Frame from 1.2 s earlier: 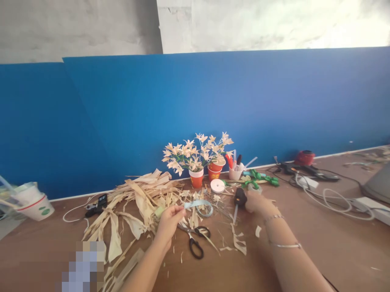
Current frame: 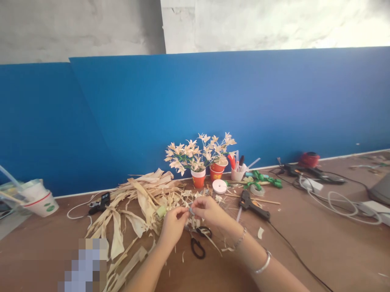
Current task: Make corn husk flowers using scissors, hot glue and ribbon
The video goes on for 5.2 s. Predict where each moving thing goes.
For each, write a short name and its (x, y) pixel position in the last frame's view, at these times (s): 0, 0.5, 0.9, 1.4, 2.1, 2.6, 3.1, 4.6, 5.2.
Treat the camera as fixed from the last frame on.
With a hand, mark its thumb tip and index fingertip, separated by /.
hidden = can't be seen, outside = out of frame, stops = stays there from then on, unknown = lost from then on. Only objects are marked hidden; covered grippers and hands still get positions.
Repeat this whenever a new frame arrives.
black-handled scissors: (197, 239) (197, 239) (197, 239) (197, 239) (197, 239) (197, 239) (197, 239) (205, 224) (194, 221)
light blue ribbon: (191, 212) (190, 212) (188, 211) (188, 212) (191, 215) (192, 215) (193, 217) (195, 202) (191, 203)
left hand: (189, 212)/(192, 213) (187, 212)/(188, 214) (185, 212)/(186, 215) (185, 213)/(186, 216) (188, 216)/(189, 214) (191, 219)/(190, 216) (193, 215)/(191, 220) (179, 202)/(178, 201) (181, 204)/(180, 204)
right hand: (192, 211)/(192, 213) (190, 211)/(190, 212) (188, 210)/(188, 211) (187, 207)/(190, 213) (192, 210)/(193, 214) (192, 209)/(193, 213) (191, 211)/(192, 214) (213, 237)/(206, 226) (191, 231)/(188, 219)

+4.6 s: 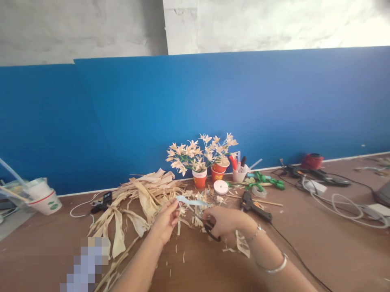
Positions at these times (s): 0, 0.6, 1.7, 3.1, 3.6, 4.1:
black-handled scissors: (206, 225) (195, 222) (186, 221) (185, 218) (186, 218) (192, 211)
light blue ribbon: (196, 203) (192, 203) (205, 210) (195, 201) (193, 201) (206, 204)
right hand: (214, 238)/(207, 227) (192, 231)/(189, 219) (180, 228)/(181, 216) (182, 223)/(183, 214) (184, 221)/(184, 213) (188, 212)/(189, 200)

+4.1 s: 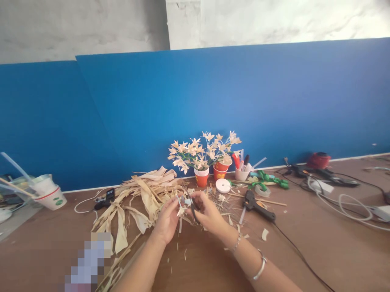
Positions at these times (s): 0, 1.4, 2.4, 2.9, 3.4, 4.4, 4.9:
black-handled scissors: (194, 210) (194, 239) (198, 249) stops
light blue ribbon: (188, 202) (188, 202) (188, 202) (210, 203) (214, 219) stops
corn husk flower with stem: (181, 211) (185, 214) (207, 187) (213, 186) (213, 186) (224, 178) (225, 173)
left hand: (180, 200)/(182, 195) (183, 202)/(180, 206) (202, 227)/(205, 227) (196, 222)/(199, 215) (204, 228)/(202, 241) stops
right hand: (189, 210)/(191, 198) (197, 226)/(199, 230) (210, 188)/(205, 185) (218, 186)/(212, 184) (219, 187)/(212, 185) (222, 180)/(222, 184) (223, 177)/(221, 178)

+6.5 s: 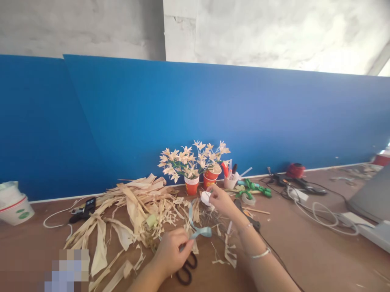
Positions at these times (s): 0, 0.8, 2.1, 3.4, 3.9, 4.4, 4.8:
light blue ribbon: (203, 231) (205, 231) (213, 249) stops
small corn husk blossom: hidden hidden (211, 207) (211, 205) (183, 212) (172, 213) (171, 212)
left hand: (191, 239)/(186, 255) (191, 240)/(186, 255) (188, 237)/(181, 249) (181, 224)/(184, 224) (182, 217)/(186, 221) (177, 216)/(173, 223) (176, 216)/(172, 221)
right hand: (212, 200)/(206, 194) (215, 196)/(216, 196) (215, 209)/(215, 208) (219, 201)/(214, 197) (191, 213)/(185, 208) (215, 210)/(211, 213) (217, 216)/(214, 215)

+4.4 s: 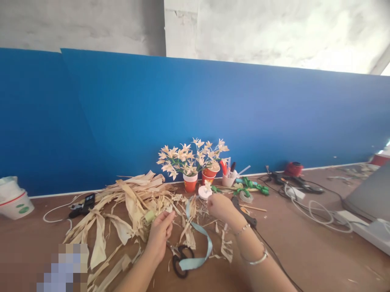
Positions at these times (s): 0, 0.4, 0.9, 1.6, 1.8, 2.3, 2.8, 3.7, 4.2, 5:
right hand: (212, 207)/(209, 209) (215, 213)/(212, 212) (216, 215)/(213, 215) (207, 205)/(205, 205) (206, 207)/(204, 205) (207, 208)/(205, 210) (186, 212)/(183, 211) (173, 221)/(177, 224) stops

